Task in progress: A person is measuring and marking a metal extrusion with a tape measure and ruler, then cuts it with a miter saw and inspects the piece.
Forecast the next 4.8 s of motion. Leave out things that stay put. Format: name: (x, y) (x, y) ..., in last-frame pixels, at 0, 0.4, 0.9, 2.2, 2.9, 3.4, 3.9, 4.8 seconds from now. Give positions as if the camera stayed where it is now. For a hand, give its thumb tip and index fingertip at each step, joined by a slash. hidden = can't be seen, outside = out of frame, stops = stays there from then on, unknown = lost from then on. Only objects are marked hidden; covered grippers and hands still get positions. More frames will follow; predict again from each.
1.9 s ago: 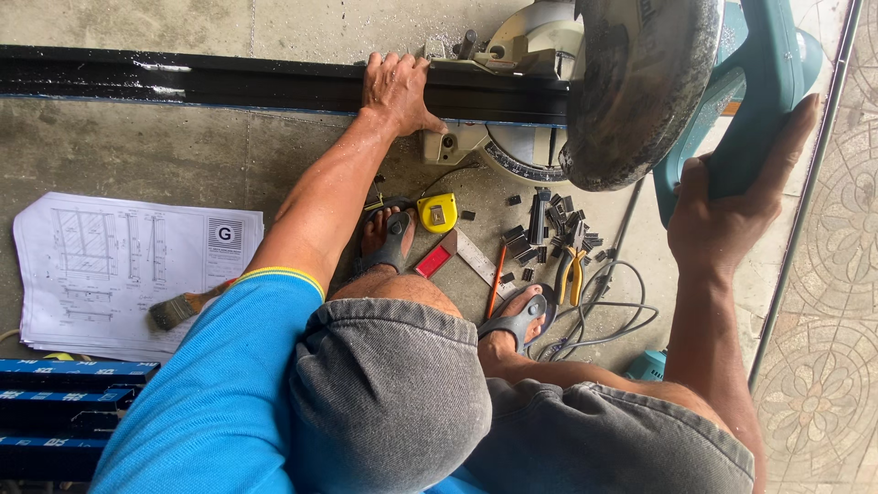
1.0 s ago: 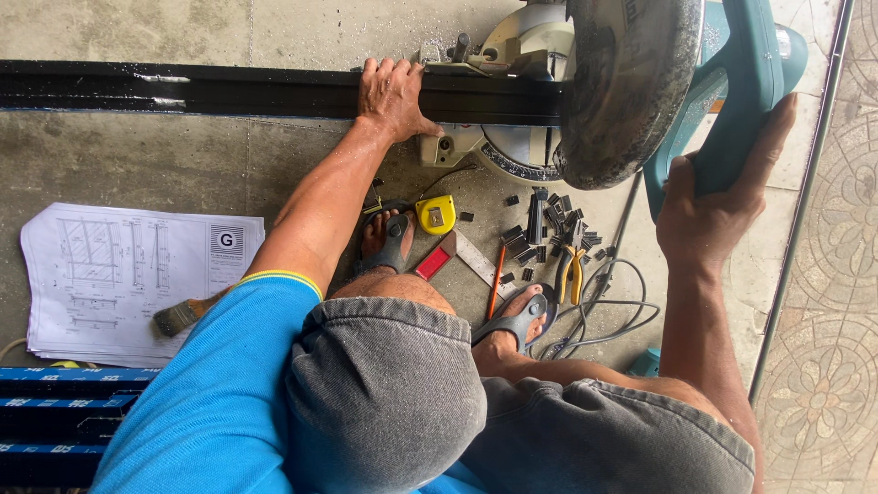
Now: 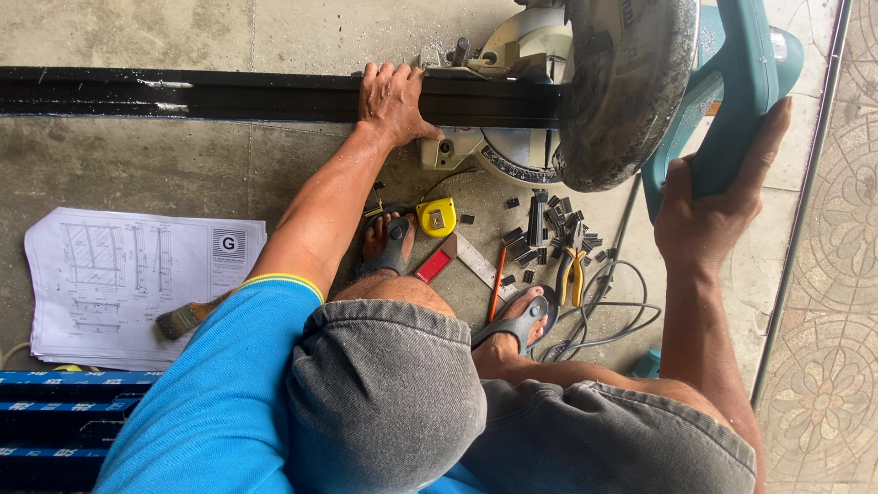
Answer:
long black metal extrusion: (285, 97) (292, 98) (296, 99) (290, 97) (283, 97) (293, 101) (335, 109) (333, 129)
miter saw head with teal handle: (675, 82) (716, 67) (723, 81) (706, 94) (699, 88) hidden hidden (680, 84)
yellow-handled pliers: (571, 265) (571, 265) (571, 265) (571, 265) (571, 265) (571, 265) (571, 265) (568, 232)
left hand: (451, 143)/(420, 82) (449, 143)/(421, 83) (432, 144)/(426, 74) (433, 143)/(428, 70) (432, 143)/(426, 69) (440, 152)/(422, 84) (431, 148)/(422, 96) (438, 156)/(396, 136)
right hand: (686, 181)/(792, 111) (733, 141)/(865, 30) (722, 155)/(849, 57) (690, 174)/(803, 108) (688, 171)/(799, 105) unknown

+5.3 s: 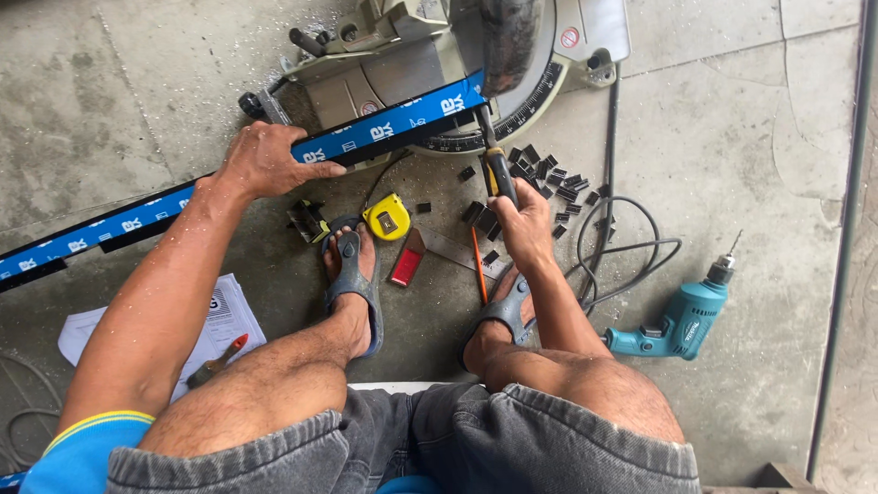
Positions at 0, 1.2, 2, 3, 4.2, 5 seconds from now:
long black metal extrusion: (226, 188) (228, 186) (247, 183) (247, 191) (206, 208) (181, 202)
yellow-handled pliers: (494, 162) (518, 164) (548, 197) (510, 180) (515, 187) (564, 217)
left hand: (342, 170)/(294, 167) (344, 186)/(306, 175) (348, 189)/(327, 184) (373, 194)/(328, 183) (366, 188)/(328, 179) (277, 162)/(259, 161)
right hand: (492, 210)/(496, 211) (510, 214)/(515, 218) (531, 236)/(538, 236) (488, 223)/(501, 234) (502, 224)/(515, 242) (547, 241)/(574, 230)

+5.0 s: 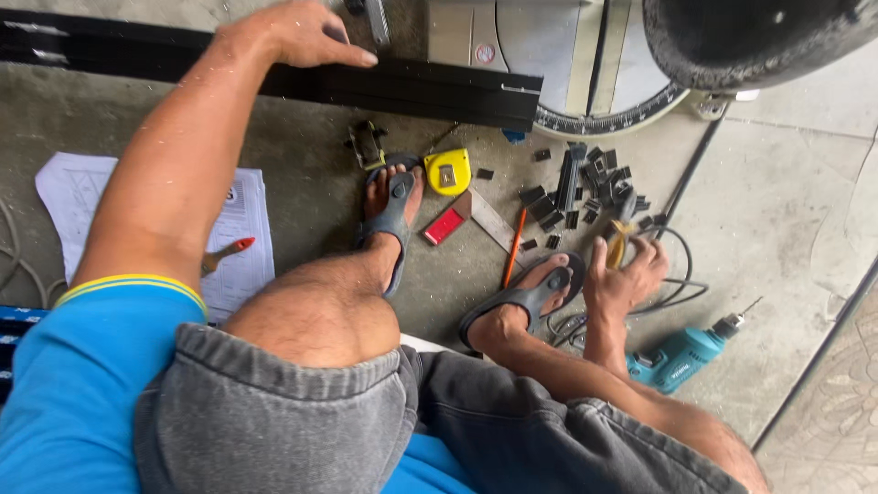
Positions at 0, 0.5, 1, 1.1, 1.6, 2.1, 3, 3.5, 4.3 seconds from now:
long black metal extrusion: (268, 73) (340, 66) (340, 66) (340, 66) (340, 66) (340, 66) (322, 48) (328, 47) (357, 50)
orange pencil: (514, 247) (514, 247) (514, 247) (514, 247) (514, 247) (514, 247) (514, 247) (514, 247) (528, 234)
short black profile offcut: (538, 204) (538, 204) (538, 204) (538, 204) (542, 200) (527, 160) (515, 104) (515, 102) (513, 97)
short black hollow profile offcut with shiny edges: (366, 144) (389, 166) (343, 133) (342, 133) (336, 125) stops
left hand: (375, 69)/(347, 60) (409, 175)/(397, 146) (356, 159)/(342, 113) (352, 168)/(340, 117) (501, 240)/(527, 155) (544, 177)/(541, 146) (512, 150)/(536, 55) (514, 136)/(537, 56) (519, 126)/(534, 65)
right hand: (600, 248)/(629, 246) (484, 213)/(487, 198) (541, 240)/(554, 215) (538, 241)/(556, 220) (541, 220)/(543, 221) (538, 224)/(600, 130) (536, 141)/(557, 67) (535, 140)/(552, 68) (516, 237)/(529, 233)

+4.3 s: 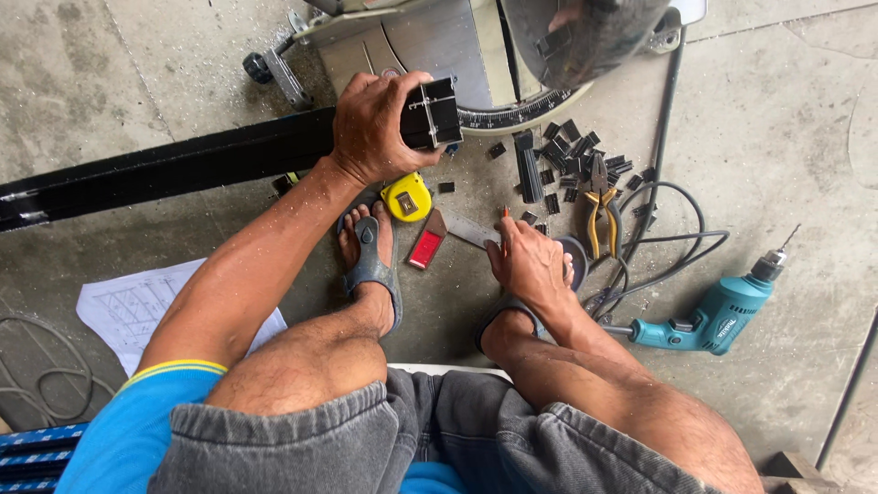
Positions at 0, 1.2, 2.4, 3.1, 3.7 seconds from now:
long black metal extrusion: (226, 156) (213, 166) (141, 184) (133, 180) (132, 186)
orange pencil: (505, 236) (500, 265) (416, 209) stops
left hand: (443, 145)/(426, 87) (443, 147)/(426, 87) (447, 171)/(416, 91) (444, 170)/(416, 91) (449, 177)/(416, 94)
right hand: (488, 247)/(503, 238) (498, 255)/(498, 238) (416, 179)/(410, 180) (418, 169)/(419, 176) (420, 178)/(419, 178)

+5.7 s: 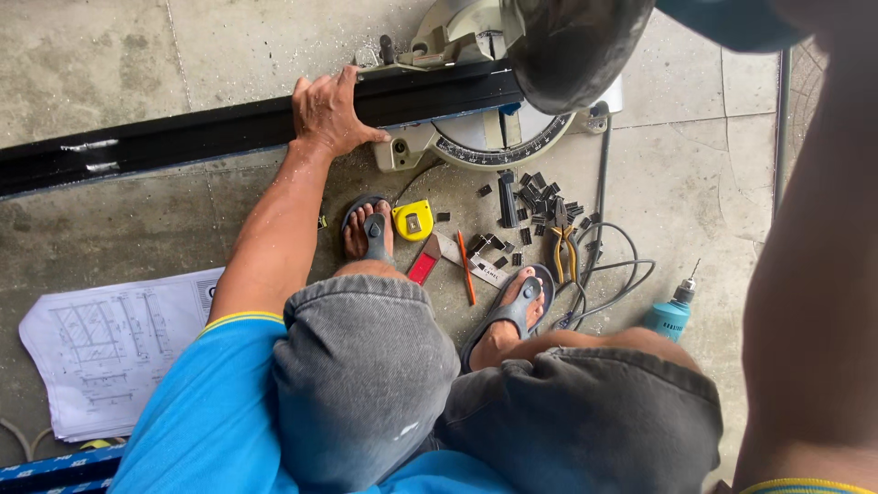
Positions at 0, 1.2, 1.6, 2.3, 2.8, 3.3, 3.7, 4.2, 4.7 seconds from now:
long black metal extrusion: (261, 125) (251, 127) (250, 127) (247, 128) (244, 129) (239, 130) stops
left hand: (393, 146)/(355, 84) (397, 145)/(356, 86) (398, 145)/(356, 83) (400, 145)/(355, 83) (398, 146)/(356, 81) (389, 146)/(348, 84) (375, 148)/(335, 93) stops

